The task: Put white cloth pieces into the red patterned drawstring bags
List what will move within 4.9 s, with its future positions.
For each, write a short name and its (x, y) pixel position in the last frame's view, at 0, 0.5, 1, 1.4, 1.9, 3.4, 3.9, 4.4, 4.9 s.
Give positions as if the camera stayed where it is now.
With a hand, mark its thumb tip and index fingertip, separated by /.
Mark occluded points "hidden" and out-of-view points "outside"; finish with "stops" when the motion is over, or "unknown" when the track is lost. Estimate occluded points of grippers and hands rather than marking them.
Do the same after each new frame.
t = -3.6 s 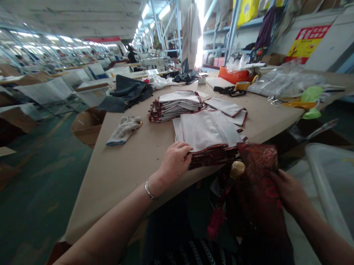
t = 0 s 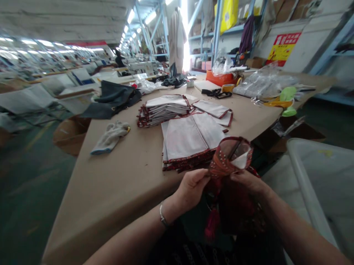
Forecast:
red patterned bag with white lining: (186, 137) (186, 137) (187, 137) (190, 133) (187, 132) (246, 204) (220, 177) (223, 169) (214, 173)
left hand: (212, 179)/(218, 182) (171, 165)/(177, 158) (173, 155)/(177, 155) (172, 156)/(177, 155) (175, 142)/(172, 141) (229, 192)/(220, 193) (212, 173)/(210, 180) (220, 185)/(214, 172) (205, 185)/(210, 186)

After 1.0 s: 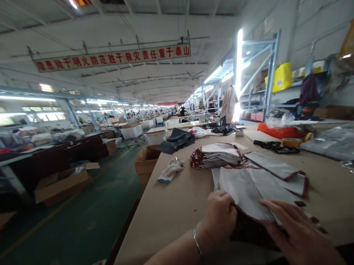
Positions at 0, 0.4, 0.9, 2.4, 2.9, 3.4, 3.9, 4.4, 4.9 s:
red patterned bag with white lining: (245, 193) (248, 188) (245, 187) outside outside outside outside outside outside
left hand: (230, 210)/(235, 211) (230, 210)/(235, 211) (234, 195)/(230, 192) outside outside outside outside (271, 240)/(279, 240) (293, 245)/(312, 251)
right hand: (263, 220)/(258, 205) (282, 205)/(271, 190) (266, 195)/(256, 179) unknown

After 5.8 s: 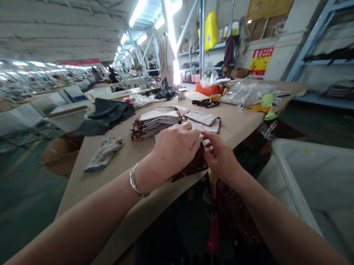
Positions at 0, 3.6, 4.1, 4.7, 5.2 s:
red patterned bag with white lining: (201, 141) (218, 185) (212, 161) (239, 203) (226, 210)
left hand: (199, 138)/(192, 144) (205, 187)/(207, 186) (195, 152)/(200, 150) (182, 167)/(183, 168) (177, 161)/(180, 163)
right hand: (204, 150)/(199, 132) (220, 194)/(218, 196) (220, 155)/(214, 150) (239, 184)/(243, 181) (185, 158)/(183, 156)

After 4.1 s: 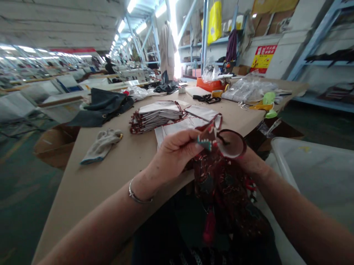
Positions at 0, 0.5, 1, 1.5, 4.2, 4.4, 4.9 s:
red patterned bag with white lining: (217, 155) (237, 198) (228, 204) (228, 204) hidden hidden hidden
red patterned bag with white lining: (178, 130) (178, 130) (179, 137) (184, 136) (266, 119) (252, 174) (233, 200)
left hand: (202, 145)/(206, 143) (183, 162)/(183, 162) (178, 156)/(181, 158) (173, 150)/(174, 150) (202, 127)/(202, 123) (206, 131)/(207, 127) (196, 133)/(198, 134)
right hand: (224, 150)/(218, 144) (238, 179)/(241, 177) (187, 152)/(184, 150) (209, 146)/(200, 137) (271, 126)/(262, 122) (252, 157)/(250, 160) (233, 152)/(229, 149)

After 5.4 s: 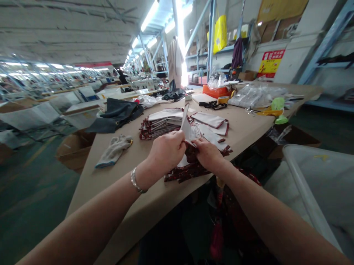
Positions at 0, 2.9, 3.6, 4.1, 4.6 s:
red patterned bag with white lining: (188, 134) (238, 153) (231, 208) (231, 208) hidden
red patterned bag with white lining: hidden (187, 146) (187, 146) (183, 141) (182, 141)
left hand: (180, 143)/(181, 145) (204, 169)/(208, 160) (177, 168)/(182, 169) (173, 156)/(178, 156) (172, 158)/(177, 156)

